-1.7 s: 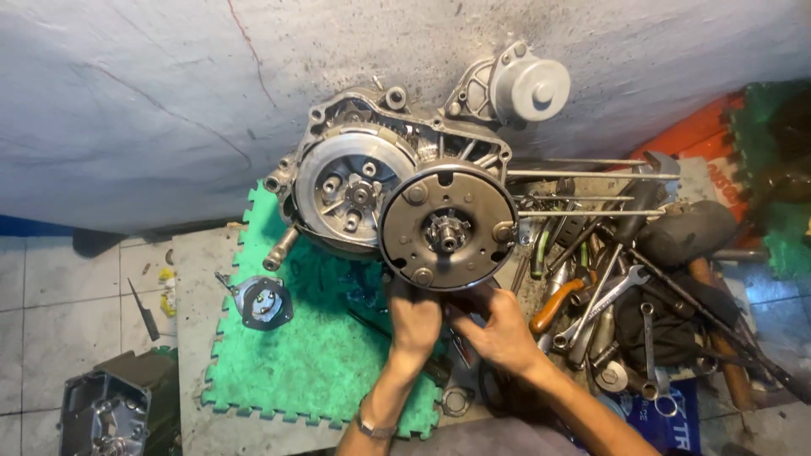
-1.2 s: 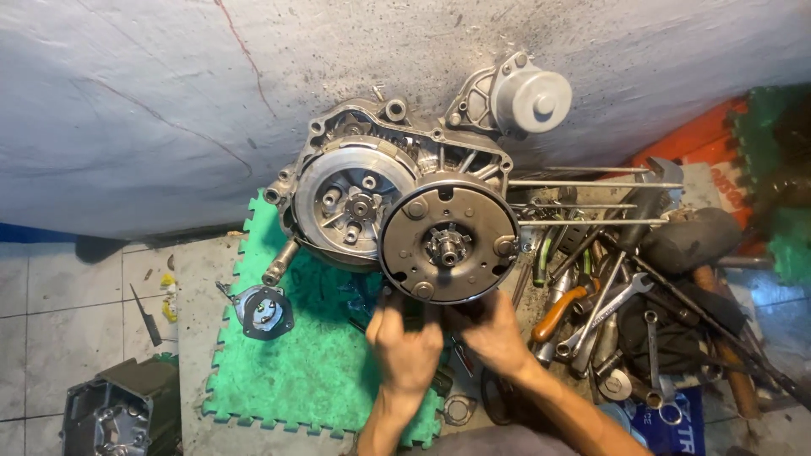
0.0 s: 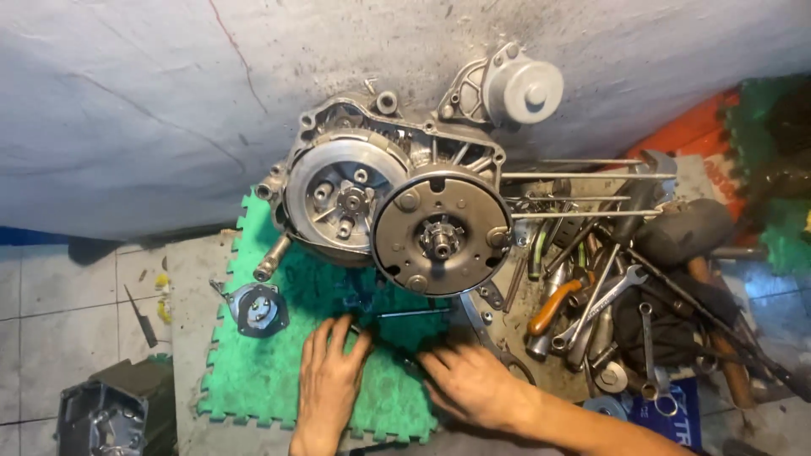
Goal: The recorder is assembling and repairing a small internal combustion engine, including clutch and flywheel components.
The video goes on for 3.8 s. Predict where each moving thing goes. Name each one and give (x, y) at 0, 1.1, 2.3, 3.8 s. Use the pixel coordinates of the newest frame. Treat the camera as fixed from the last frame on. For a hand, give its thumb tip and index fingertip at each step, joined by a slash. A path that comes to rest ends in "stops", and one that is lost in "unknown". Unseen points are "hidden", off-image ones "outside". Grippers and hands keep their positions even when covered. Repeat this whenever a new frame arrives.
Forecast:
dark green-handled screwdriver: (403, 356) (466, 81) (457, 89) (453, 83)
left hand: (364, 352)/(365, 331) (455, 197)/(463, 173) (466, 170)/(473, 166) (452, 180)/(461, 173)
right hand: (434, 391)/(423, 359) (463, 59)/(450, 46) (654, 235)/(669, 208) (437, 102)/outside

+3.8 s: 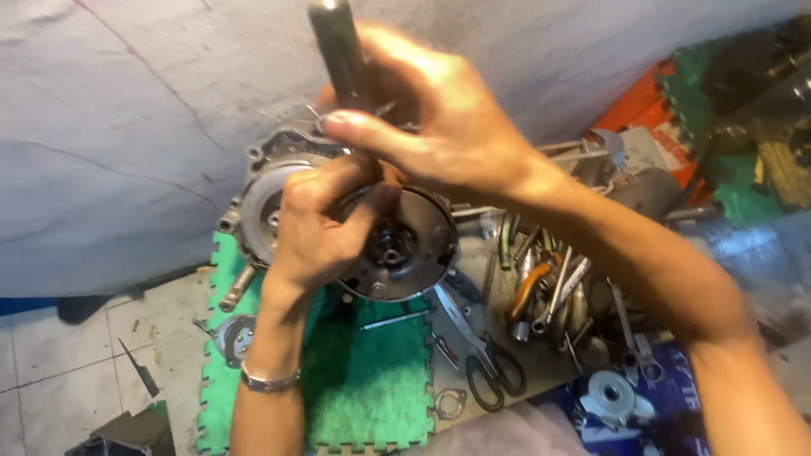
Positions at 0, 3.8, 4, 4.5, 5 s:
dark green-handled screwdriver: (355, 108) (358, 93) (374, 95) (375, 94) (377, 85)
rubber mallet with wooden handle: (649, 200) outside outside outside outside
left hand: (387, 191)/(395, 184) (397, 29)/(392, 98) (393, 34)/(404, 73) (390, 50)/(405, 65) (387, 50)/(410, 55)
right hand: (350, 125)/(346, 26) outside outside (770, 69)/(740, 60) (738, 179)/(716, 172)

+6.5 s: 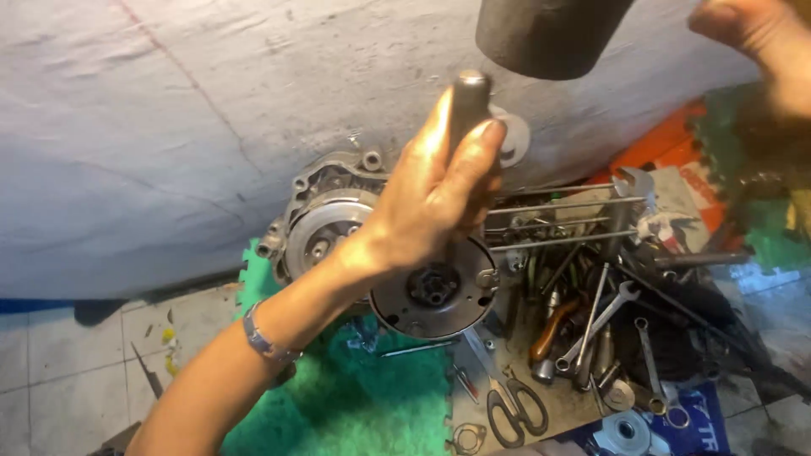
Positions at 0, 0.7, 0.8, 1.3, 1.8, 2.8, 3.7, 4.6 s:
dark green-handled screwdriver: (464, 155) (558, 383) (539, 370) (552, 342) (548, 353) (548, 347) (552, 363) outside
rubber mallet with wooden handle: (558, 28) (733, 414) (746, 429) (701, 401) outside (684, 416) (723, 450) (760, 453)
left hand: (500, 128)/(508, 103) (600, 378)/(570, 379) (589, 370)/(562, 374) (593, 339)/(570, 332) (606, 343)/(566, 346) (605, 338)/(562, 342) (609, 352)/(565, 354) (530, 443)/outside
right hand: (655, 435)/(640, 436) (659, 449)/(638, 421) (672, 431)/(636, 401) (632, 400)/(611, 391) (611, 432)/(588, 426) (632, 429)/(623, 408) (632, 429)/(608, 423) (672, 412)/(648, 413)

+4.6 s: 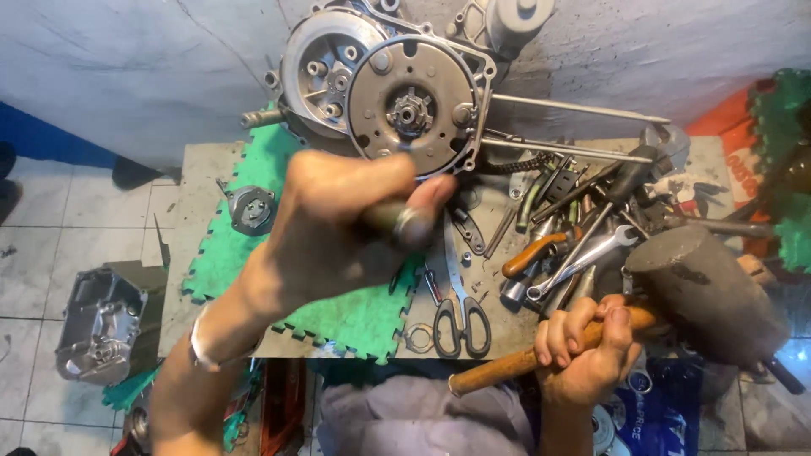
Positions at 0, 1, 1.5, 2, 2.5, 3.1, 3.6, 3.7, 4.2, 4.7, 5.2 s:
dark green-handled screwdriver: (387, 218) (426, 273) (415, 229) stops
rubber mallet with wooden handle: (691, 301) (605, 237) (647, 216) (652, 213) (639, 181) stops
left hand: (451, 207)/(402, 222) (443, 298)/(447, 250) (409, 173)/(380, 129) (407, 121)/(398, 84) (391, 129)/(382, 98) (417, 162)/(382, 93) (411, 175)/(387, 90) (410, 177)/(388, 92) (428, 167)/(391, 91) (427, 148)/(385, 81) (386, 131)/(373, 101)
right hand: (622, 310)/(598, 309) (569, 284)/(568, 290) (628, 256)/(652, 248) (639, 253)/(660, 243) (619, 215)/(637, 207) (447, 163)/(454, 113) (422, 133)/(426, 92) (422, 131)/(425, 91) (431, 124)/(431, 81) (444, 132)/(453, 84) (488, 253)/(492, 230)

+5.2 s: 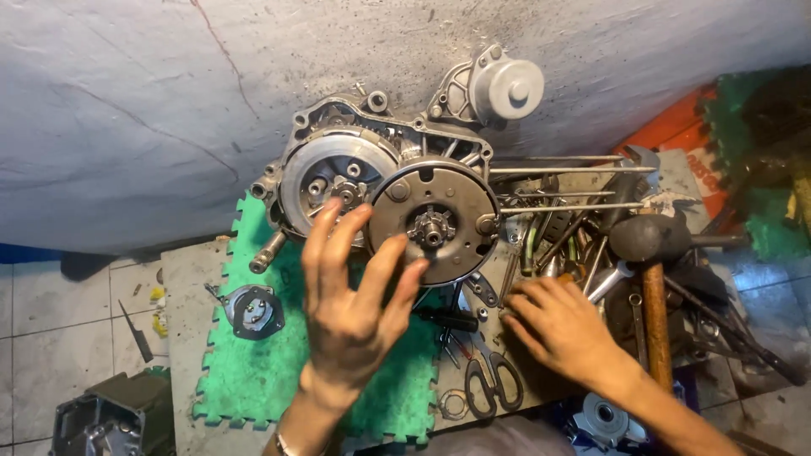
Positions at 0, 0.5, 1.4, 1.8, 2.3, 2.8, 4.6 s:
dark green-handled screwdriver: (440, 318) (440, 318) (440, 318) (440, 318) (440, 318) (440, 318) (548, 287)
left hand: (412, 259)/(399, 239) (434, 246)/(423, 215) (417, 252)/(407, 231) (431, 251)/(425, 212) (417, 248)/(409, 223) (409, 248)/(426, 215) (549, 267)/(531, 274)
right hand: (512, 323)/(511, 298) (630, 301)/(645, 280) (476, 255)/(473, 227) (455, 246)/(453, 219) (467, 247)/(472, 223) (459, 244)/(452, 216) unknown

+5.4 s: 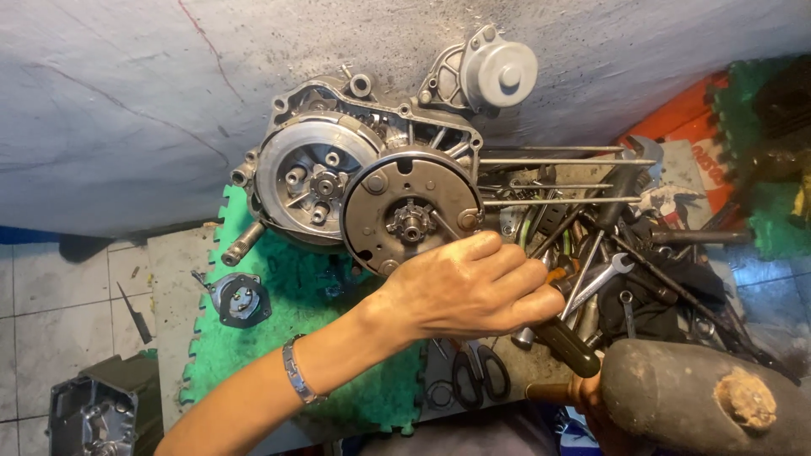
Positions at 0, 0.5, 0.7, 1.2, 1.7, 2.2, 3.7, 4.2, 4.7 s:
dark green-handled screwdriver: (526, 310) (530, 307) (535, 303) (535, 296) (395, 309) (393, 295) (565, 275) (566, 272) (546, 355)
rubber mallet with wooden handle: hidden (689, 391) (692, 389) (725, 426) (677, 316) (665, 293) hidden hidden (732, 358)
left hand: (535, 289)/(522, 292) (537, 288)/(529, 289) (542, 285)/(532, 286) (542, 285)/(532, 285) (437, 276)/(417, 223) (449, 273)/(396, 216) (568, 252)/(548, 259) (577, 247)/(556, 251) (573, 291)/(524, 337)

